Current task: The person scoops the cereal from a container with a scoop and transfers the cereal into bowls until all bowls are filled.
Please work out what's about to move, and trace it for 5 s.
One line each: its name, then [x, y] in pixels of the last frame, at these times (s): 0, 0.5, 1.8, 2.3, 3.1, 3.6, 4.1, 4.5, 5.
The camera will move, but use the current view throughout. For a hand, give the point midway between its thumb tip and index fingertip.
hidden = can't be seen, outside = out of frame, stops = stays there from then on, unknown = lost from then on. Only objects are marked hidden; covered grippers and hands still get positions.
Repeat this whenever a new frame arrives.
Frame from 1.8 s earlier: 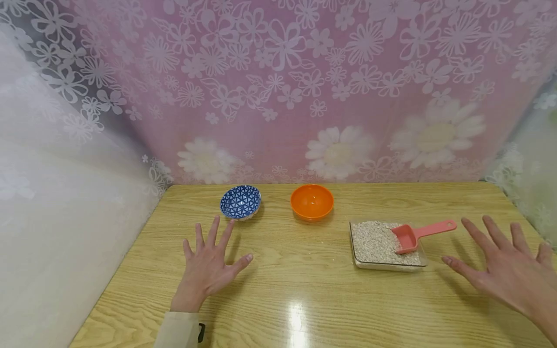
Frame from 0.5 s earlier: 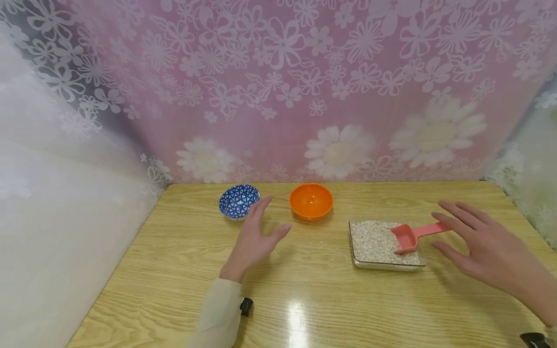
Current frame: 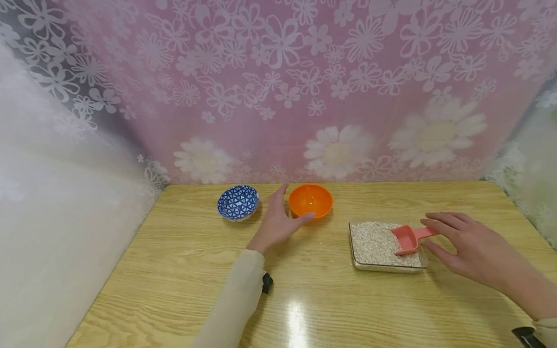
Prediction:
orange plastic bowl: [311, 202] [312, 202] [303, 233] [303, 237] stops
left hand: [306, 196] [314, 197] [309, 231] [316, 229] [375, 236] [377, 239] [377, 239] [375, 239] [369, 228]

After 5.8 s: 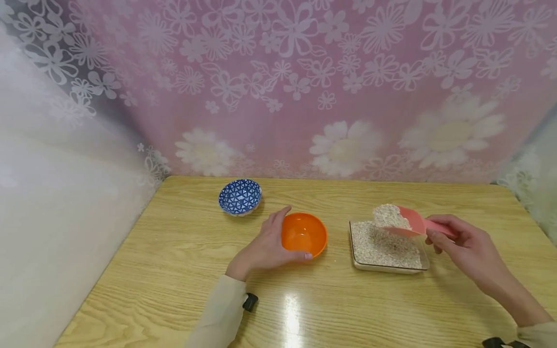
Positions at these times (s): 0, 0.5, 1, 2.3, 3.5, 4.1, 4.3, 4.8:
pink plastic scoop: [415, 222] [393, 216] [364, 218] [325, 221] [392, 236] [423, 241] [431, 238] [434, 238]
left hand: [307, 229] [307, 233] [308, 233] [307, 232] [339, 225] [381, 239] [383, 238] [378, 237]
right hand: [429, 228] [408, 220] [379, 219] [340, 222] [407, 239] [441, 241] [450, 238] [447, 236]

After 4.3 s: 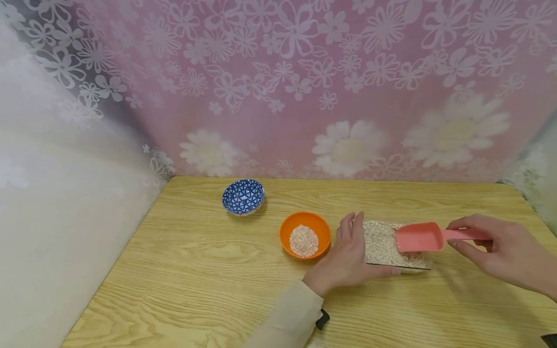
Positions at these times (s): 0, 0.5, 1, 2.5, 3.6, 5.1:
pink plastic scoop: [434, 237] [436, 237] [419, 239] [415, 243] [424, 232] [386, 219]
left hand: [385, 237] [380, 236] [380, 236] [381, 235] [380, 234] [309, 229]
right hand: [453, 237] [450, 235] [428, 238] [426, 243] [439, 234] [402, 222]

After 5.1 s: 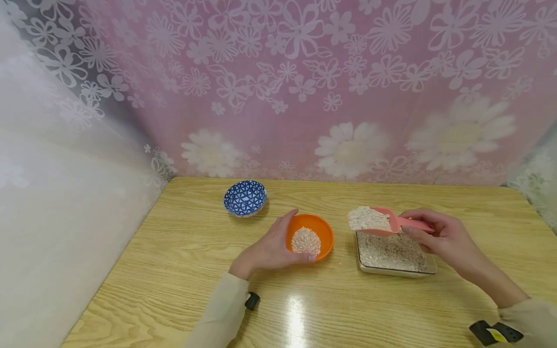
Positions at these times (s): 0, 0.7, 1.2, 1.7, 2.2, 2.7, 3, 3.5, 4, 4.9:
pink plastic scoop: [390, 222] [351, 221] [336, 220] [333, 218] [334, 219] [353, 218] [373, 218] [395, 226] [416, 240] [434, 237]
left hand: [312, 231] [313, 234] [314, 234] [313, 234] [313, 234] [312, 233] [317, 225] [345, 224] [379, 237] [387, 239]
right hand: [406, 225] [367, 222] [349, 221] [347, 219] [348, 220] [369, 220] [389, 220] [413, 227] [431, 236] [445, 235]

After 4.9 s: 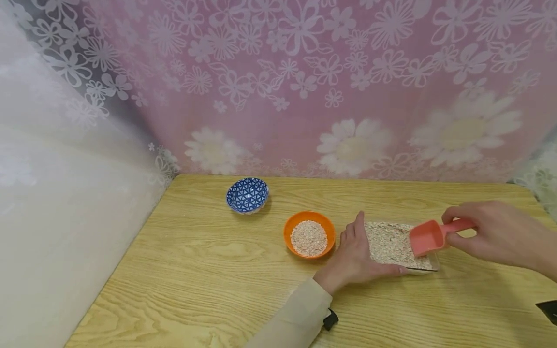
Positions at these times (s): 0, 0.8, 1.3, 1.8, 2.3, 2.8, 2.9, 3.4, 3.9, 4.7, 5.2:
pink plastic scoop: [437, 234] [424, 241] [418, 242] [419, 241] [410, 239] [429, 229] [434, 225] [432, 220] [420, 217] [391, 214] [355, 218]
left hand: [389, 236] [387, 236] [387, 235] [387, 236] [387, 236] [386, 235] [386, 236] [386, 233] [349, 219] [314, 231] [314, 231]
right hand: [448, 232] [436, 239] [430, 244] [431, 242] [425, 242] [444, 231] [448, 229] [448, 225] [435, 221] [407, 216] [374, 218]

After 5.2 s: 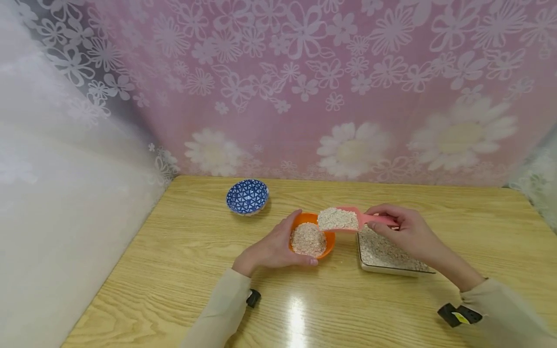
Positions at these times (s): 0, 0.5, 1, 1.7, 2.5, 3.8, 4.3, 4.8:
pink plastic scoop: [355, 219] [338, 221] [329, 227] [327, 226] [334, 219] [349, 221] [382, 219] [403, 232]
left hand: [314, 232] [314, 233] [314, 232] [315, 232] [315, 232] [315, 233] [314, 231] [332, 224]
right hand: [373, 220] [352, 223] [342, 227] [340, 227] [347, 221] [365, 221] [401, 220] [423, 231]

